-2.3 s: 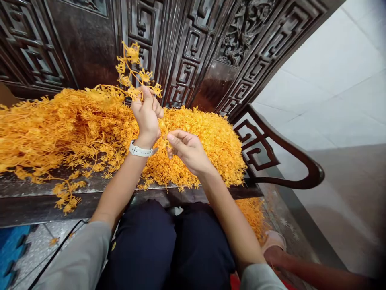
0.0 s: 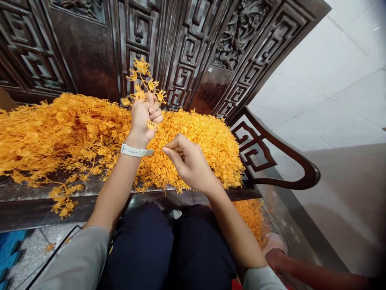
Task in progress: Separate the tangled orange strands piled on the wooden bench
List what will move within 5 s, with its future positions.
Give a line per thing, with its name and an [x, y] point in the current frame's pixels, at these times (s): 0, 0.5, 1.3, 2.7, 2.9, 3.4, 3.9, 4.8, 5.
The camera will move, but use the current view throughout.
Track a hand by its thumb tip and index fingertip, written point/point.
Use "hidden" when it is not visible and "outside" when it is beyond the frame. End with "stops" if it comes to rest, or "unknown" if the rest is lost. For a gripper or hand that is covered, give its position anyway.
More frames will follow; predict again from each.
orange branching plastic sprig: [144, 85] [106, 72] [157, 88] [200, 111] [196, 104] [173, 102] [160, 83] [192, 104] [192, 105]
left hand: [155, 90]/[153, 100] [116, 68]/[122, 89] [172, 93]/[167, 106] [208, 118]/[195, 140] [205, 118]/[193, 137] [178, 104]/[171, 118] [171, 95]/[171, 103] [185, 120]/[183, 122] [183, 127]/[184, 125]
right hand: [162, 150]/[166, 154] [192, 128]/[199, 120] [166, 147]/[173, 156] [208, 118]/[205, 127] [208, 121]/[207, 133] [195, 152]/[199, 168] [191, 127]/[197, 120] [193, 130]/[194, 135] [194, 132]/[194, 137]

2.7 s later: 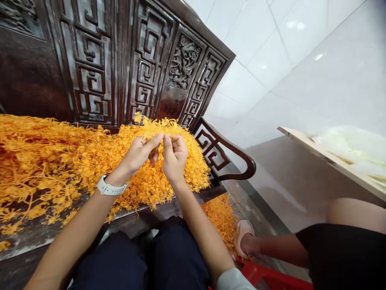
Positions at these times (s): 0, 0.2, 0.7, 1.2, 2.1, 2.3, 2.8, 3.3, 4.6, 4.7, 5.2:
orange branching plastic sprig: [157, 129] [152, 123] [132, 121] [112, 105] [149, 123] [149, 124] [107, 114] [140, 124] [117, 131] [124, 127] [113, 120]
left hand: [164, 135]/[156, 156] [162, 134]/[155, 153] [137, 122]/[132, 136] [126, 117]/[127, 124] [146, 137]/[144, 139] [146, 144]/[145, 142] [119, 114]/[113, 123] [145, 136]/[137, 144] [126, 120]/[126, 130] [124, 120]/[123, 129] [118, 123]/[116, 115]
right hand: [164, 135]/[164, 143] [164, 138]/[166, 147] [150, 171]/[156, 185] [154, 143]/[160, 135] [152, 148]/[154, 151] [152, 149]/[155, 153] [155, 153]/[153, 149] [158, 141]/[153, 144] [141, 159]/[144, 165] [153, 147]/[155, 152] [155, 147]/[162, 139]

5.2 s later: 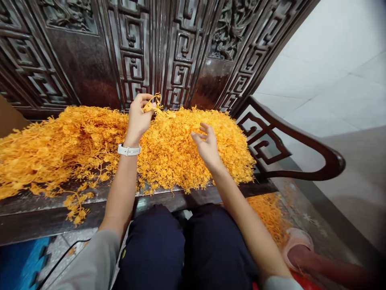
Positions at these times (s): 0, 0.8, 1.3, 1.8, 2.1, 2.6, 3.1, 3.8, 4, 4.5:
orange branching plastic sprig: [152, 106] [199, 120] [190, 125] [141, 99] [164, 95] [186, 116] [186, 117] [190, 111] [191, 114] [193, 127]
left hand: [157, 108]/[155, 100] [198, 132]/[202, 121] [193, 114]/[188, 128] [132, 88]/[135, 101] [152, 96]/[153, 105] [194, 125]/[187, 125] [193, 121]/[181, 120] [180, 117]/[172, 116] [182, 120]/[172, 117] [166, 116]/[157, 112]
right hand: [192, 133]/[199, 124] [200, 128]/[206, 113] [196, 129]/[196, 133] [209, 140]/[206, 133] [189, 130]/[186, 127] [199, 124]/[199, 126] [191, 131]/[195, 125] [188, 134]/[191, 129] [197, 131]/[203, 134] [227, 137]/[231, 143]

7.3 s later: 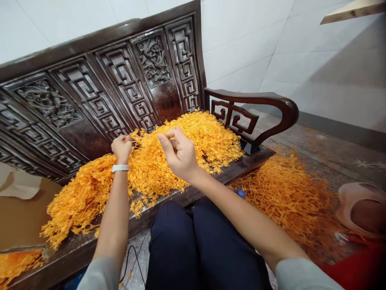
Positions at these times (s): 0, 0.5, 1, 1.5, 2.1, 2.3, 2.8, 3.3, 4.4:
orange branching plastic sprig: [138, 139] [154, 131] [168, 142] [165, 150] [178, 158] [171, 157] [161, 155] [162, 155] [155, 157]
left hand: [132, 140]/[133, 141] [144, 130]/[146, 134] [165, 142]/[167, 141] [157, 145]/[157, 141] [175, 147]/[173, 158] [161, 143]/[165, 148] [150, 144]/[156, 142] [154, 144]/[159, 146] [153, 146]/[153, 150]
right hand: [158, 137]/[162, 147] [160, 137]/[160, 131] [179, 127]/[183, 131] [174, 135]/[174, 132] [177, 123]/[179, 135] [179, 121]/[180, 131] [174, 130]/[175, 133] [172, 128]/[174, 137] [186, 123]/[180, 127]

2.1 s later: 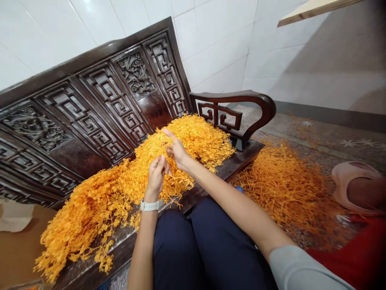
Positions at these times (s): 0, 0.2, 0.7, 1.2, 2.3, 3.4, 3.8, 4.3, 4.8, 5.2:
orange branching plastic sprig: [168, 165] [161, 165] [152, 165] [152, 164] [145, 167] [162, 170] [165, 176] [165, 173] [165, 176] [164, 181]
left hand: [163, 155]/[164, 166] [149, 153]/[154, 157] [139, 155]/[145, 152] [144, 154]/[149, 156] [142, 156]/[143, 160] [148, 157]/[154, 165] [161, 159]/[162, 172] [158, 158]/[159, 171] [157, 159]/[157, 172] [161, 161]/[163, 174]
right hand: [162, 132]/[167, 142] [163, 130]/[167, 139] [160, 138]/[163, 141] [158, 137]/[162, 145] [171, 130]/[167, 135] [162, 141]/[158, 146] [160, 142]/[166, 152] [166, 132]/[170, 144] [177, 132]/[178, 136] [155, 157]/[160, 161]

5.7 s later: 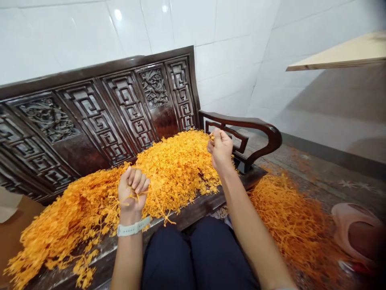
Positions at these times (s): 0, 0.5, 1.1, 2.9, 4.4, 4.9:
orange branching plastic sprig: [144, 197] [144, 145] [117, 151] hidden hidden hidden
left hand: [136, 165]/[133, 182] [137, 149]/[145, 152] [125, 153]/[127, 158] unknown
right hand: [214, 124]/[211, 134] [153, 131]/[156, 140] [122, 165]/[122, 174] [278, 218]/[277, 219] [129, 192]/[134, 195] [136, 172]/[141, 175]

